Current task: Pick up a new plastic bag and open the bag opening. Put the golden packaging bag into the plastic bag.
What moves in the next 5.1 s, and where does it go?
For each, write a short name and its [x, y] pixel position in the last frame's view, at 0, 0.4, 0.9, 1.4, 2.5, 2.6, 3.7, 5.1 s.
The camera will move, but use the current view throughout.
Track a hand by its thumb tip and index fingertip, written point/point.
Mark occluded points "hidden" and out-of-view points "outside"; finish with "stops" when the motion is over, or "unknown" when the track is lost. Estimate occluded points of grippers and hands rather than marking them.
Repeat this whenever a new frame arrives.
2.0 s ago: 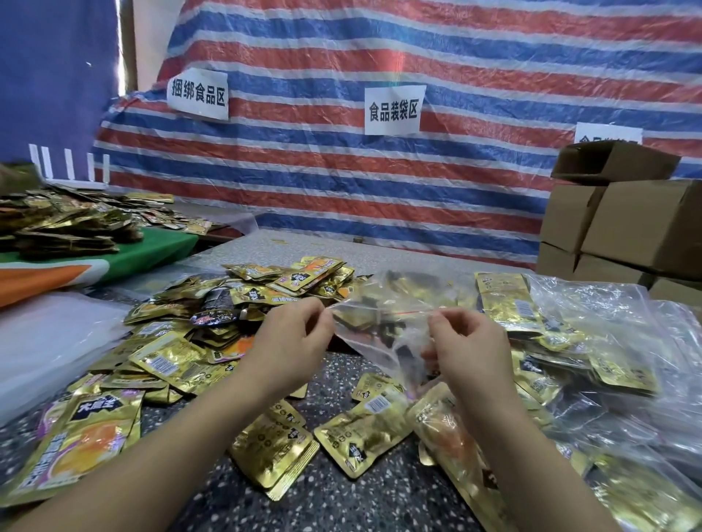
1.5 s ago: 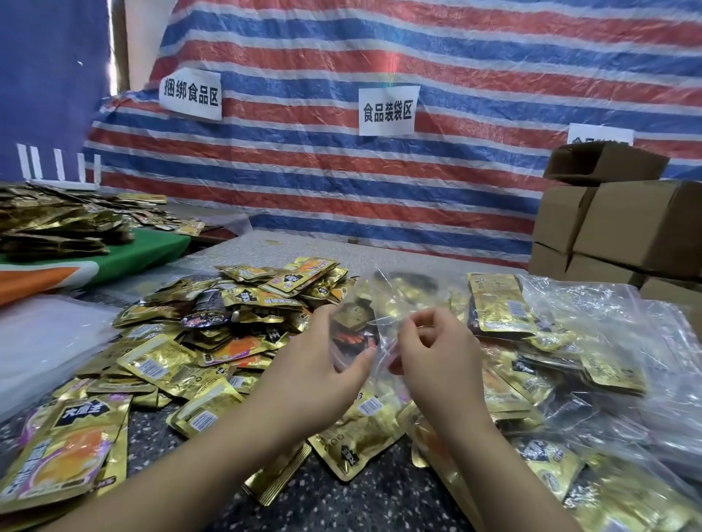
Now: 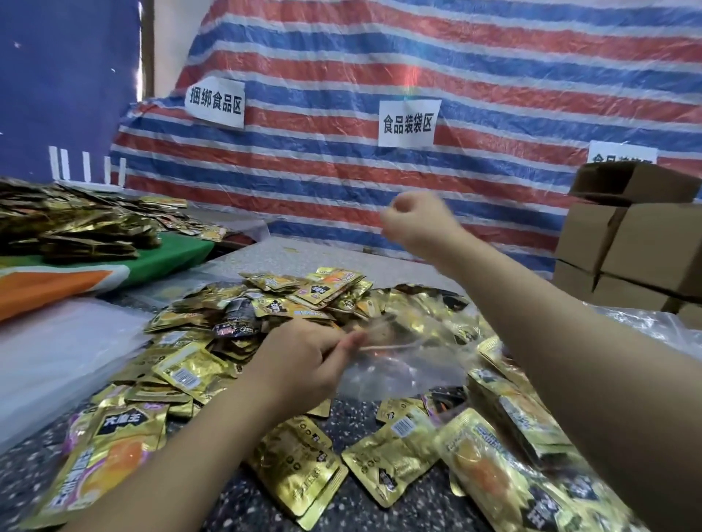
clear plastic zip bag: [400, 356] [369, 400] [377, 400] [406, 377] [388, 386] [389, 378] [376, 399] [398, 402]
small golden snack packet bundle: hidden hidden hidden [422, 232] [382, 413] [379, 408] [366, 438] [383, 443]
golden snack packet bundle with orange picture: [327, 286] [327, 286] [327, 286] [327, 286] [327, 286] [327, 286] [327, 286] [448, 229]
left hand: [363, 332]/[339, 379] [362, 369]/[341, 373] [373, 366]/[328, 386] [378, 347]/[336, 379] [370, 310]/[334, 350] [365, 295]/[329, 340] [350, 311]/[321, 355] [353, 303]/[335, 354]
right hand: [384, 213]/[382, 227] [287, 334]/[269, 295] [298, 326]/[289, 310] [428, 230]/[410, 226] [389, 352]/[424, 373] [387, 339]/[429, 367] [354, 269]/[362, 283] [459, 226]/[450, 230]

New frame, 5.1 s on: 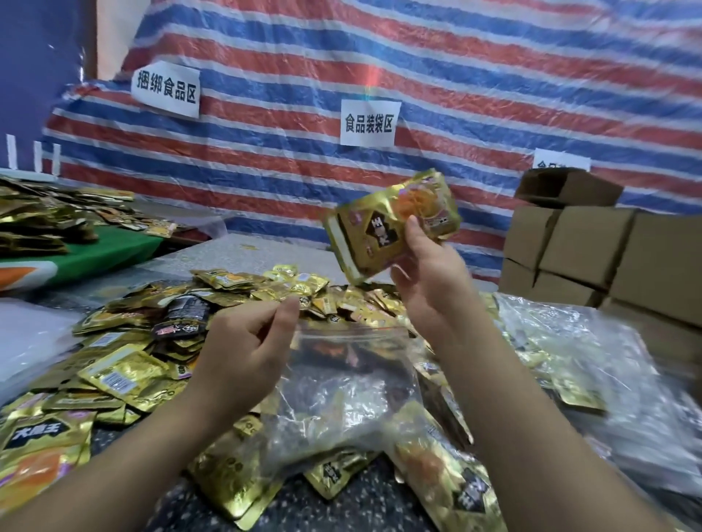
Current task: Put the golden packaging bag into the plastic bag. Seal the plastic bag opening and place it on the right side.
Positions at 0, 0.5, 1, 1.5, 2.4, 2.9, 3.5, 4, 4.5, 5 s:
clear plastic zip bag: [340, 395] [336, 409] [320, 415] [308, 416] [321, 423] [352, 340] [331, 374] [330, 385] [330, 380] [331, 391]
small golden snack packet bundle: [324, 437] [325, 436] [320, 443] [297, 444] [309, 467] hidden hidden hidden hidden hidden
golden snack packet bundle with orange picture: [392, 225] [411, 255] [383, 328] [362, 377] [365, 405] [351, 390] [315, 430] [311, 435] [312, 428] [315, 437]
left hand: [296, 298]/[277, 350] [315, 314]/[291, 365] [302, 302]/[283, 358] [295, 294]/[275, 354] [334, 279]/[294, 329] [337, 184]/[303, 245] [294, 231]/[311, 264] [313, 282]/[321, 303] [288, 259]/[305, 280] [295, 270]/[303, 290]
right hand: [405, 223]/[398, 227] [430, 258]/[423, 249] [389, 316]/[379, 300] [362, 359]/[351, 359] [342, 365]/[371, 382] [375, 283]/[394, 295] [363, 298]/[389, 328] [372, 316]/[381, 331] [296, 269]/[303, 282] [295, 276]/[304, 288]

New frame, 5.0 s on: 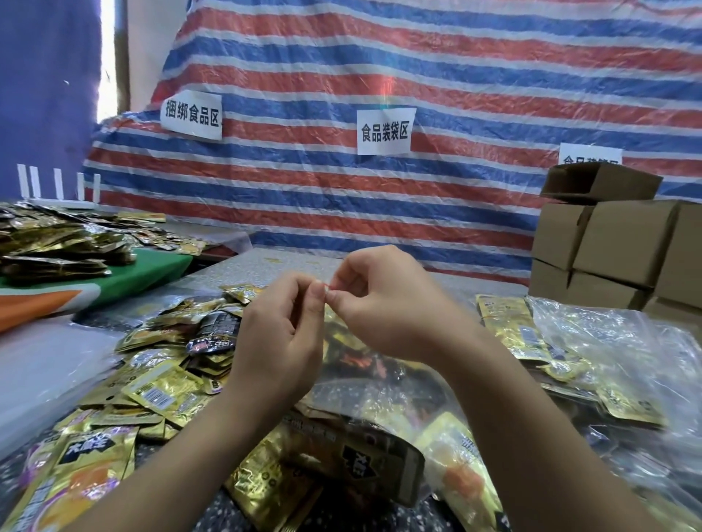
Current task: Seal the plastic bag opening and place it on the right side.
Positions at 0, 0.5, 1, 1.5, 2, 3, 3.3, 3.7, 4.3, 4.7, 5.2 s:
clear plastic zip bag: [362, 406] [362, 408] [349, 404] [348, 388] [351, 390] [329, 412] [346, 424] [340, 435] [374, 350] [484, 279] [586, 270]
golden snack packet bundle with orange picture: [349, 455] [354, 456] [343, 450] [334, 443] [331, 446] [329, 440] [341, 441] [340, 445] [372, 356] [473, 281] [573, 273]
left hand: [320, 284]/[328, 303] [336, 288]/[343, 315] [306, 280]/[313, 308] [287, 276]/[301, 299] [286, 278]/[298, 297] [324, 305]/[323, 310] [349, 372]/[345, 385] [342, 358]/[327, 395] [325, 300]/[347, 336] [468, 249]/[448, 259] [570, 293]/[541, 248]
right hand: [320, 290]/[330, 301] [332, 293]/[340, 308] [339, 305]/[350, 323] [379, 323]/[393, 345] [412, 343]/[430, 371] [347, 410]/[345, 385] [310, 464]/[350, 429] [314, 455]/[333, 410] [365, 352]/[391, 335] [505, 260]/[508, 273] [621, 260]/[615, 274]

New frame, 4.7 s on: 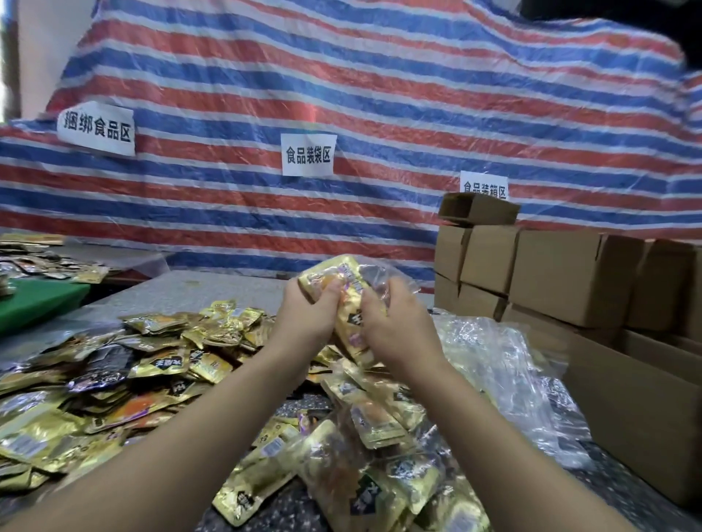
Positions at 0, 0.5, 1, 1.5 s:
clear plastic zip bag: [351, 302] [436, 288] [427, 330] [425, 328]
golden snack packet bundle with orange picture: [342, 304] [428, 291] [419, 330] [419, 331]
left hand: [337, 277]/[325, 285] [425, 308]/[406, 271] [422, 341]/[421, 320] [408, 343]/[403, 321]
right hand: [363, 286]/[368, 296] [458, 280]/[457, 291] [432, 332]/[446, 336] [431, 323]/[446, 316]

